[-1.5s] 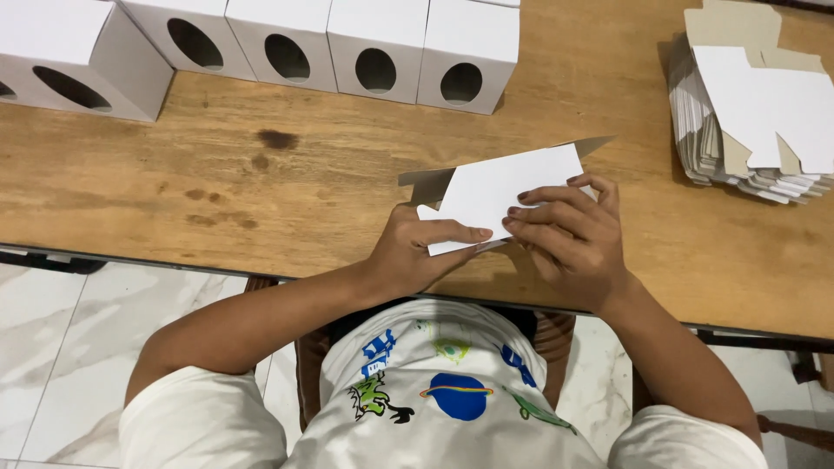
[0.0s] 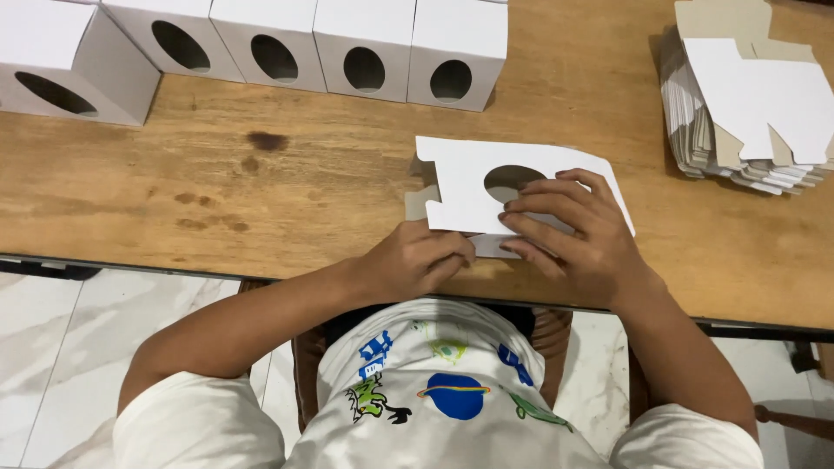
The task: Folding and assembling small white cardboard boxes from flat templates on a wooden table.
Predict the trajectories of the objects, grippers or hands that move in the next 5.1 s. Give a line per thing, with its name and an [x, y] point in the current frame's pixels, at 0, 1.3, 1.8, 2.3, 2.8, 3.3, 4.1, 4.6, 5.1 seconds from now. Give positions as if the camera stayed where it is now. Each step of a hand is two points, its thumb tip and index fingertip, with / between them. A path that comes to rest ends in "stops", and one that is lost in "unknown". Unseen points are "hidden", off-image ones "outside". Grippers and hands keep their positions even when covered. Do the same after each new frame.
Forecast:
white cardboard box with oval window: [519, 195] [535, 188] [509, 211] [523, 223] [487, 205] [488, 195] [518, 175] [507, 156] [510, 169]
left hand: [467, 250]/[476, 253] [473, 263]/[474, 261] [471, 254]/[456, 253] [449, 309]/[436, 227] [458, 248]/[416, 209] [443, 206]/[420, 205] [482, 253]/[450, 230] [453, 204]/[455, 205] [475, 222]/[462, 220]
right hand: [506, 233]/[504, 221] [567, 216]/[591, 165] [564, 257]/[568, 217] [568, 270]/[594, 187] [517, 282]/[552, 265] [512, 236]/[508, 249] [543, 198]/[522, 207] [545, 192]/[543, 211] [520, 204]/[514, 224]

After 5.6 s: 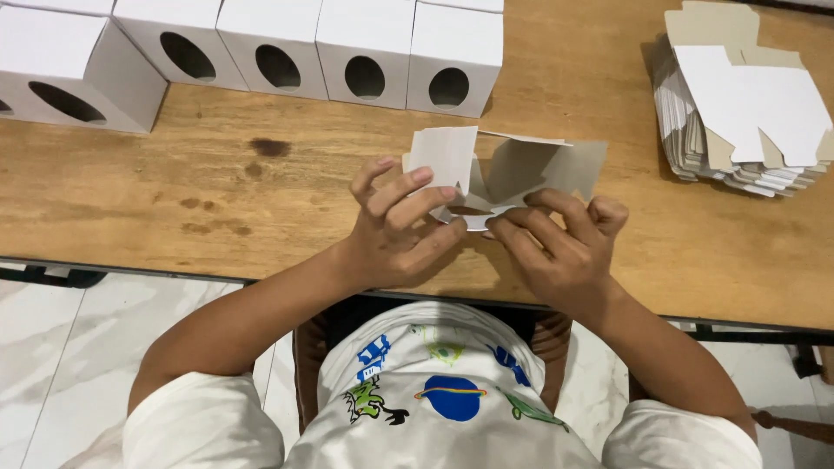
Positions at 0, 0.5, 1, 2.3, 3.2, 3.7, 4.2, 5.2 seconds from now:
white cardboard box with oval window: [502, 176] [502, 164] [496, 178] [495, 180] [507, 203] [512, 189] [518, 205] [521, 195]
left hand: [467, 226]/[465, 226] [448, 207]/[439, 214] [445, 198]/[457, 203] [485, 266]/[455, 214] [472, 251]/[465, 241] [474, 246]/[482, 255] [481, 243]/[496, 255] [484, 240]/[489, 251]
right hand: [500, 216]/[496, 228] [526, 246]/[534, 233] [568, 237]/[577, 204] [575, 240]/[566, 222] [591, 262]/[592, 243] [536, 276]/[546, 254] [535, 263]/[533, 243] [566, 236]/[553, 238]

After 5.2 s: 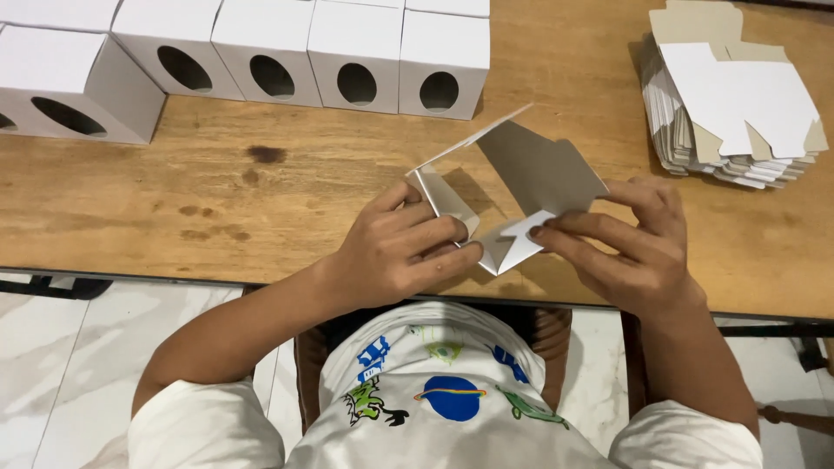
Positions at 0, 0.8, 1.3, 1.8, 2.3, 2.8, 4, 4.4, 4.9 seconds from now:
white cardboard box with oval window: [506, 193] [505, 191] [495, 199] [508, 192] [517, 194] [508, 208] [493, 184] [500, 170] [493, 172]
left hand: [470, 237]/[475, 248] [465, 246]/[460, 248] [447, 218]/[422, 203] [449, 217]/[416, 205] [450, 199]/[445, 184] [462, 213]/[444, 226] [440, 188]/[424, 218] [449, 204]/[430, 227] [442, 201]/[425, 221]
right hand: [551, 231]/[539, 234] [553, 230]/[557, 177] [532, 227]/[528, 202] [499, 258]/[480, 259] [545, 216]/[526, 222] [514, 249]/[499, 252] [537, 200]/[574, 194] [548, 200]/[574, 234] [541, 227]/[558, 224]

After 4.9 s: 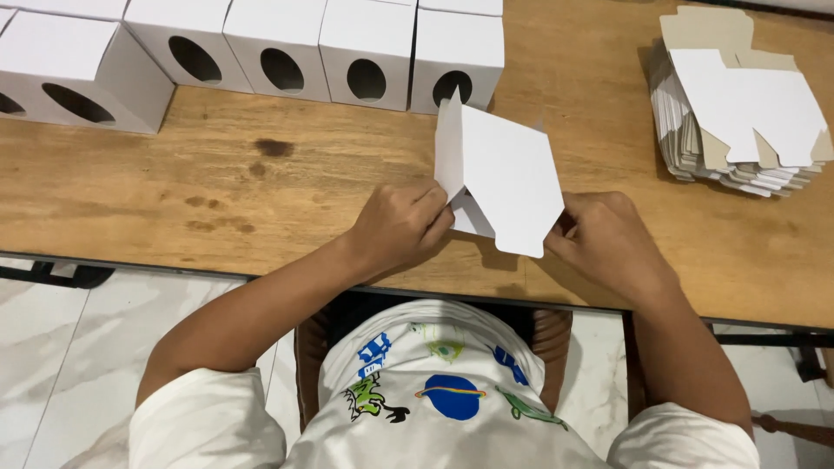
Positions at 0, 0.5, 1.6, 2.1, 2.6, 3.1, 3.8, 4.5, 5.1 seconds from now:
white cardboard box with oval window: [500, 176] [508, 157] [469, 161] [473, 167] [493, 171] [495, 162] [492, 157] [557, 141] [499, 179]
left hand: [449, 203]/[432, 222] [473, 218]/[449, 215] [439, 192]/[447, 198] [460, 202]/[464, 214] [461, 187]/[438, 190] [495, 226]/[470, 223] [486, 223]/[466, 211] [485, 230]/[456, 210] [485, 230]/[483, 216]
right hand: [547, 231]/[564, 229] [534, 258]/[556, 160] [507, 251]/[508, 197] [506, 223]/[506, 220] [525, 265]/[552, 176] [514, 207]/[580, 170] [516, 206]/[566, 157] [563, 220]/[588, 152] [510, 229]/[501, 209]

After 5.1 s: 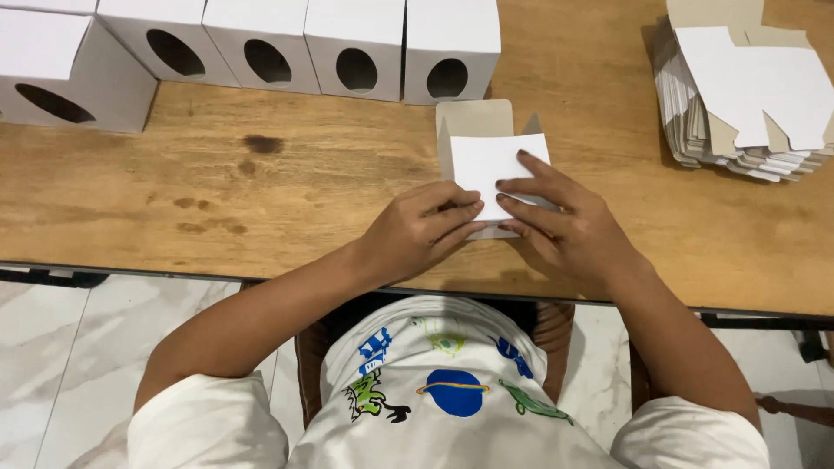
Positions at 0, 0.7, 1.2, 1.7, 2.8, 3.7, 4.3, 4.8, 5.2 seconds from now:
white cardboard box with oval window: [495, 172] [489, 170] [505, 169] [496, 173] [513, 173] [526, 170] [534, 165] [540, 159] [540, 157]
left hand: [482, 226]/[479, 212] [477, 216]/[476, 213] [484, 245]/[469, 234] [483, 241]/[494, 225] [487, 249]/[500, 202] [496, 231]/[495, 202] [494, 230]/[498, 220] [492, 230]/[508, 210] [493, 225]/[509, 210]
right hand: [508, 224]/[499, 204] [552, 202]/[519, 199] [539, 218]/[529, 202] [552, 240]/[515, 226] [530, 217]/[529, 207] [544, 215]/[549, 209] [547, 220]/[524, 213] [554, 213]/[538, 213] [563, 209]/[551, 211]

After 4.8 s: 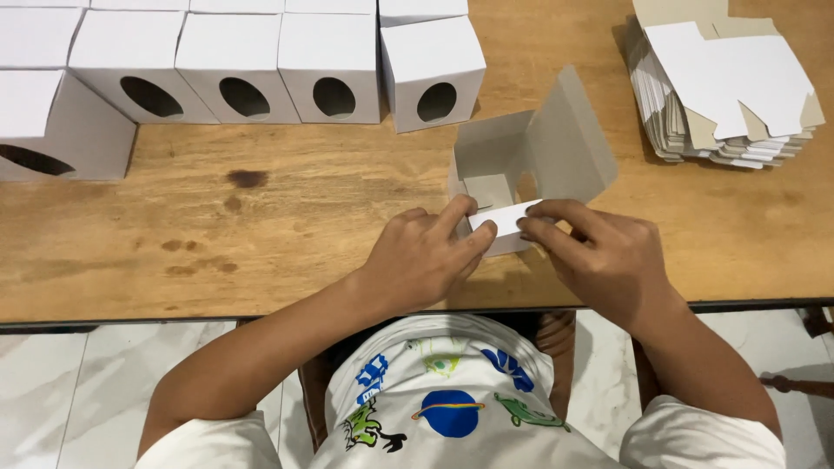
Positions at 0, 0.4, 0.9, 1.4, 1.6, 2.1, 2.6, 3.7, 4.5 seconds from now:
white cardboard box with oval window: [521, 172] [521, 169] [523, 163] [515, 163] [512, 157] [498, 159] [499, 163] [508, 152] [492, 175]
left hand: [480, 247]/[494, 225] [482, 241]/[496, 225] [482, 237]/[492, 224] [497, 240]/[485, 231] [496, 230]/[481, 223] [496, 227]/[477, 223] [503, 230]/[473, 215] [468, 193]/[450, 147] [471, 205]/[457, 170]
right hand: [540, 224]/[525, 226] [549, 219]/[538, 221] [553, 217]/[533, 220] [550, 211]/[529, 220] [547, 210]/[521, 217] [540, 210]/[523, 215] [518, 234]/[518, 219] [530, 185]/[527, 160] [495, 220]/[489, 199]

